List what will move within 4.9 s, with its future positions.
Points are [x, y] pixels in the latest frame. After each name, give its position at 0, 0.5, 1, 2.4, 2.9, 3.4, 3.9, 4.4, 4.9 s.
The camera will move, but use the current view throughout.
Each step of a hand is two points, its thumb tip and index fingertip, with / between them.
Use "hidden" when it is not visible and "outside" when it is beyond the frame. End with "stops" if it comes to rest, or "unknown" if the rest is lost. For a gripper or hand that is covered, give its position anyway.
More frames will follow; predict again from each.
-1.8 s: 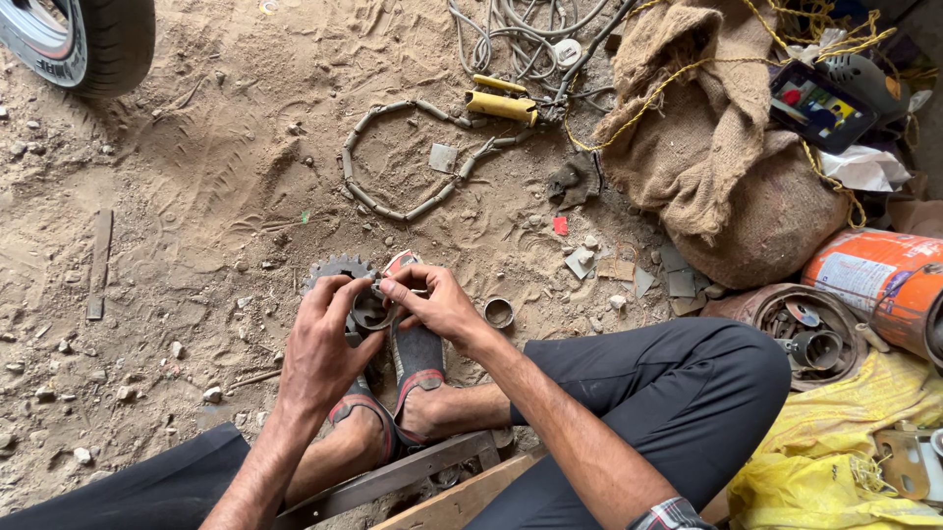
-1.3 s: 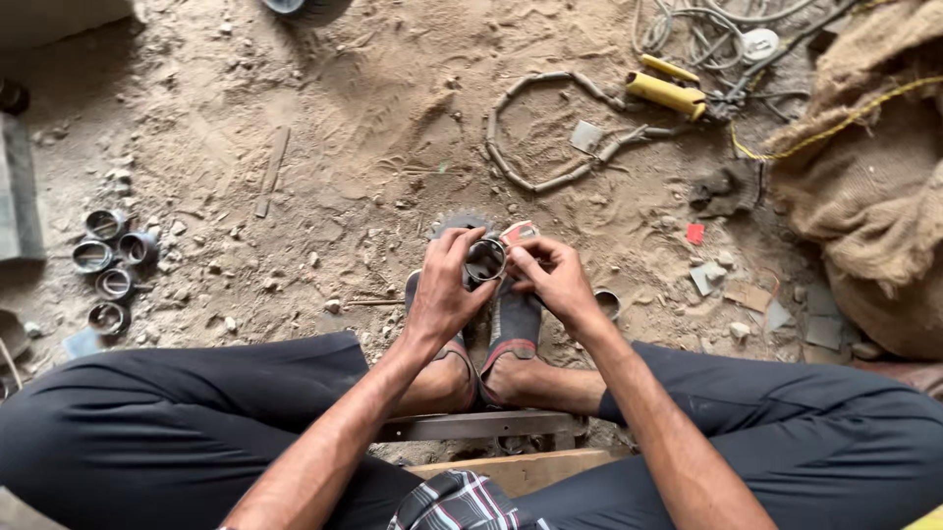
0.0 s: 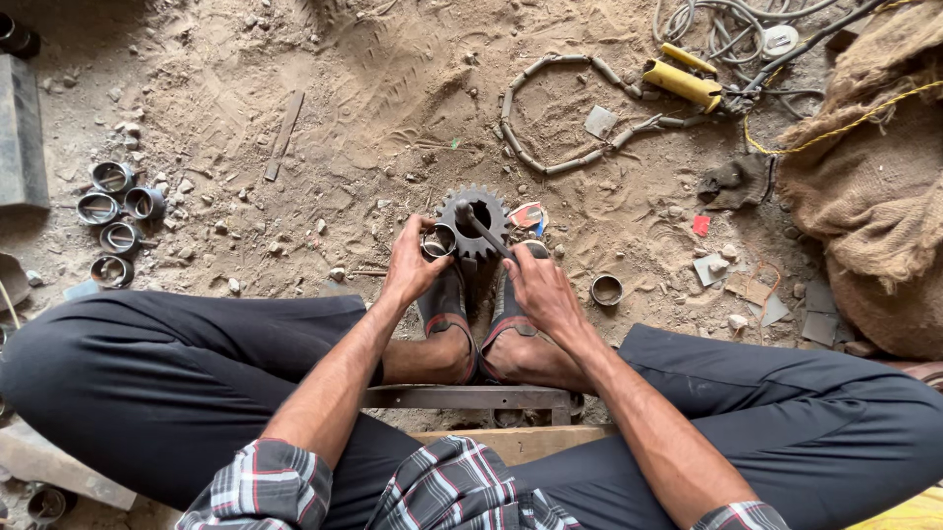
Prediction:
short steel ring sleeve: [436, 241] [435, 237] [436, 237] [492, 219] [509, 218] [505, 223] [501, 226] [508, 234] [506, 240]
small metal hammer: [489, 237] [490, 235] [481, 237] [510, 227] stops
left hand: [450, 259]/[431, 225] [449, 256]/[430, 224] [452, 252]/[436, 220] [496, 241]/[497, 199] [516, 243]/[515, 195] [498, 221]/[497, 202] [489, 218]/[488, 209] [503, 229]/[506, 221] [502, 232]/[500, 225]
right hand: [507, 260]/[512, 263] [510, 260]/[519, 258] [505, 259]/[517, 260] [514, 229]/[514, 224] [525, 225]/[521, 221] [522, 224]/[524, 223] [515, 227]/[521, 228] [522, 229]/[520, 224] [520, 233]/[518, 232]

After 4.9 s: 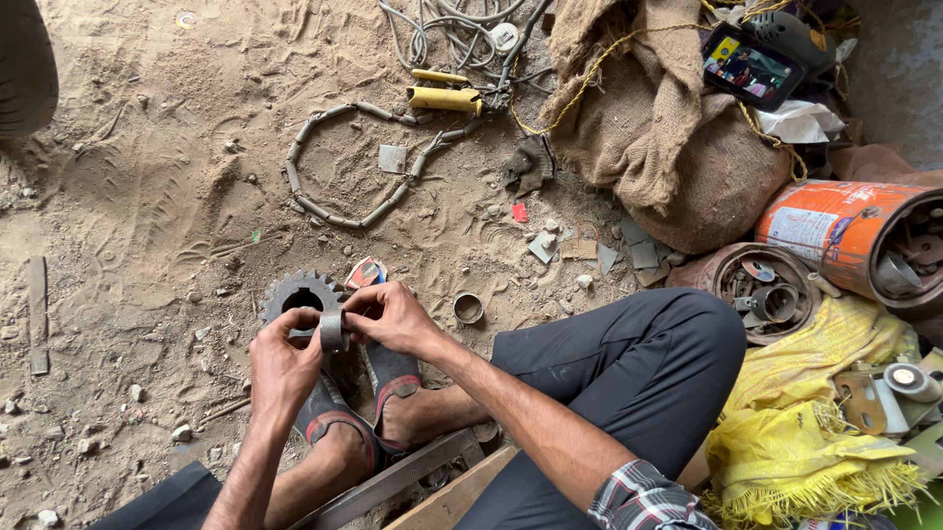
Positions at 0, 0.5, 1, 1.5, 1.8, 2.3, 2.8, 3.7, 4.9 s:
left hand: [325, 326]/[321, 318] [327, 330]/[333, 328] [326, 332]/[320, 328] [327, 327]/[327, 322] [327, 331]/[330, 326] [330, 333]/[333, 337] [328, 333]/[321, 336] [268, 315]/[258, 301] [331, 323]/[333, 323]

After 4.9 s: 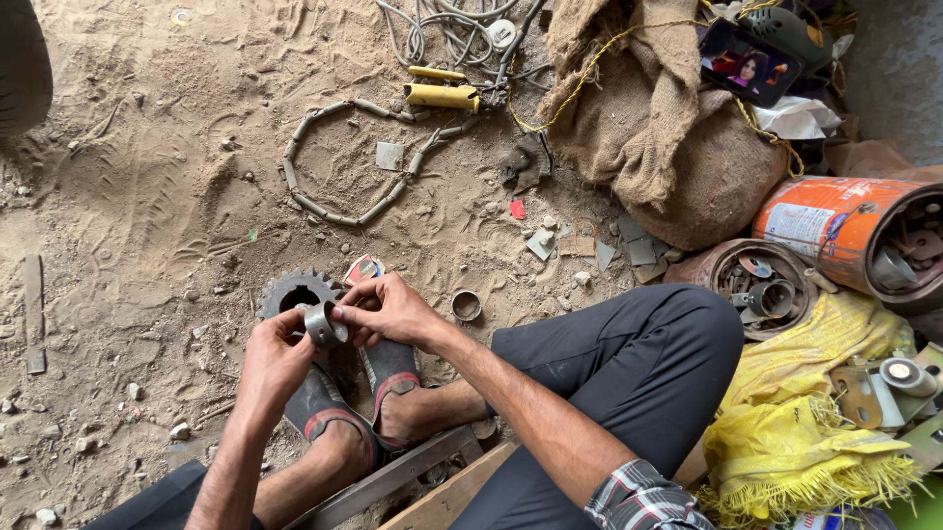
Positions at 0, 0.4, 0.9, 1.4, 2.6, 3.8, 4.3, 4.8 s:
short steel ring sleeve: [323, 324] [331, 324] [332, 324] [317, 329] [316, 325] [311, 316] [326, 295] [313, 313]
left hand: [326, 321]/[328, 321] [318, 323]/[322, 319] [319, 321]/[323, 319] [316, 325]/[314, 325] [304, 328]/[302, 325] [301, 314]/[312, 315] [217, 327]/[223, 329] [301, 313]/[304, 296]
right hand: [338, 312]/[336, 315] [342, 312]/[338, 316] [345, 309]/[339, 316] [334, 315]/[333, 323] [330, 314]/[326, 317] [330, 310]/[329, 310] [342, 292]/[340, 294] [333, 303]/[328, 307]

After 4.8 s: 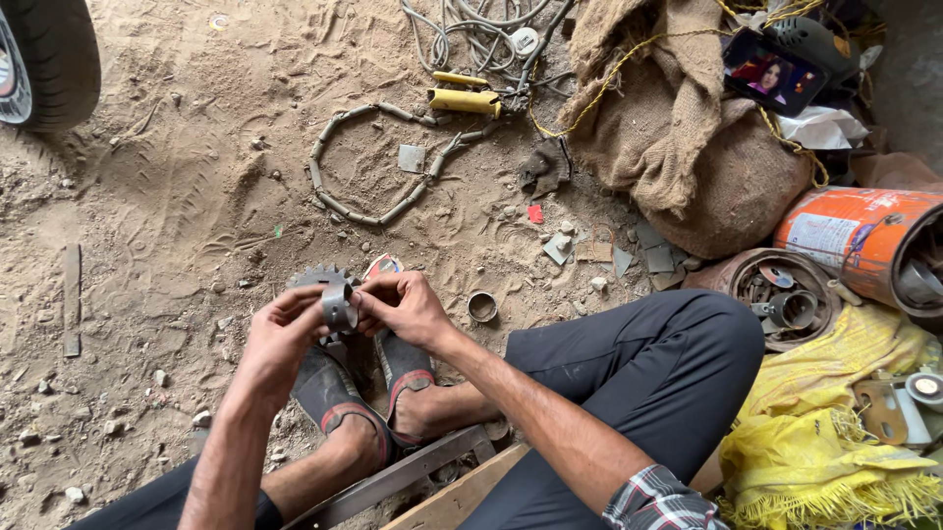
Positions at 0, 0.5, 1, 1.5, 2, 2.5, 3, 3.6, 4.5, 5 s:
short steel ring sleeve: [337, 306] [341, 308] [336, 312] [337, 317] [338, 315] [347, 311] [363, 298] [344, 347] [334, 310] [317, 309]
left hand: [326, 306]/[329, 289] [330, 311]/[337, 305] [334, 314]/[339, 314] [338, 318]/[326, 318] [334, 315]/[326, 316] [327, 313]/[328, 318] [287, 307]/[293, 309] [340, 365]/[352, 312] [343, 329]/[322, 312] [322, 341]/[312, 291]
right hand: [357, 297]/[352, 301] [358, 296]/[353, 299] [356, 299]/[349, 302] [356, 304]/[349, 307] [355, 303]/[350, 306] [354, 303]/[351, 304] [375, 293]/[365, 290] [357, 333]/[362, 338] [350, 314]/[348, 318] [364, 296]/[356, 291]

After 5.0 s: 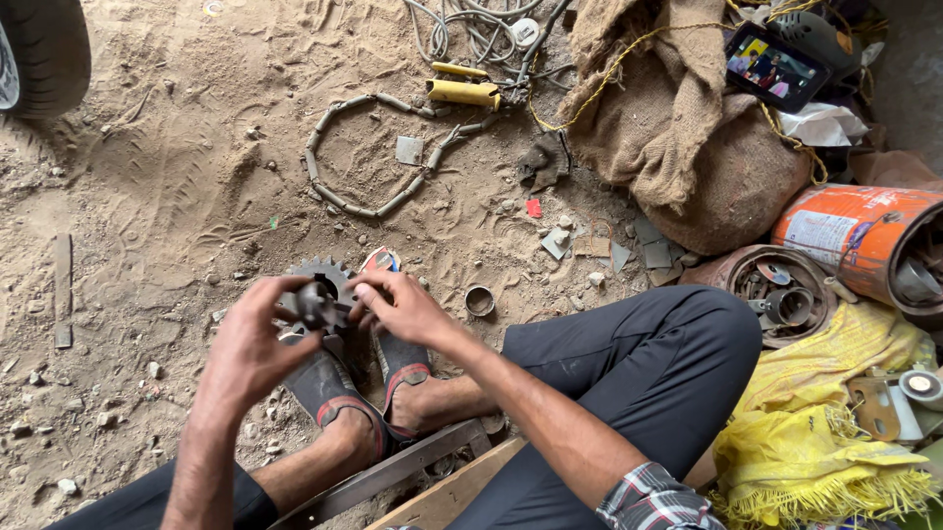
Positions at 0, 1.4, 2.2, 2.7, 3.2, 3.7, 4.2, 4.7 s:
short steel ring sleeve: [312, 305] [283, 344] [310, 327] [309, 324] [311, 328] stops
left hand: [317, 337]/[307, 287] [305, 358]/[278, 324] [324, 342]/[298, 305] [326, 344]/[289, 308] [327, 343]/[294, 311] [329, 349]/[295, 317] stops
right hand: [360, 292]/[352, 287] [378, 329]/[371, 320] [403, 322]/[382, 305] [398, 321]/[383, 311] [399, 324]/[380, 311] [392, 326]/[381, 312] [390, 328]/[381, 312] [391, 331]/[387, 319]

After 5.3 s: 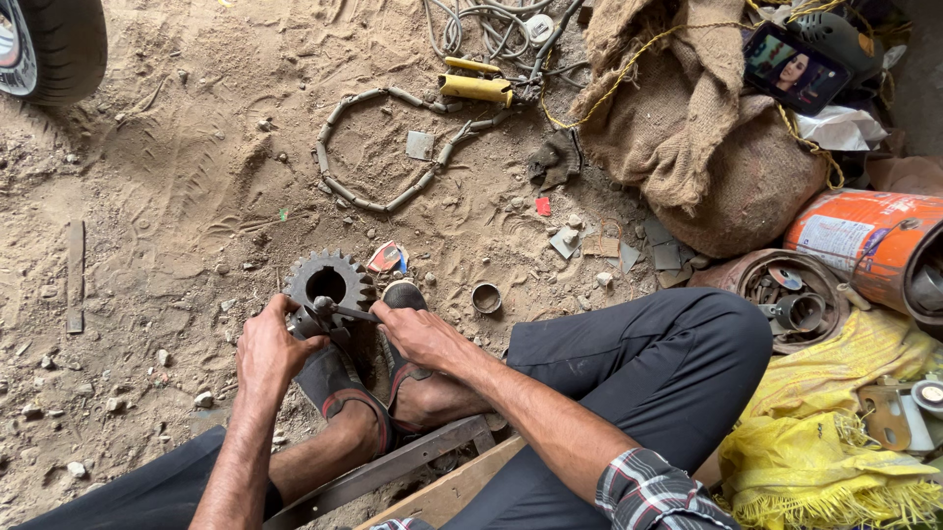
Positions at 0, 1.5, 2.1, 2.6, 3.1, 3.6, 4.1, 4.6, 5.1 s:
short steel ring sleeve: [308, 322] [305, 323] [309, 318] [309, 317] [310, 321] [309, 318] [310, 296] [338, 304] [355, 301]
left hand: [325, 343]/[293, 311] [324, 344]/[294, 308] [321, 340]/[297, 304] [323, 339]/[297, 301] [319, 341]/[300, 299] [320, 336]/[298, 304] [321, 311]/[296, 279] [348, 322]/[334, 283] [370, 321]/[361, 278]
right hand: [382, 327]/[380, 313] [383, 327]/[376, 311] [381, 326]/[378, 312] [382, 328]/[378, 312] [383, 326]/[381, 317] [399, 318]/[374, 303] [385, 323]/[380, 297] [362, 299]/[359, 293] [378, 294]/[378, 289]

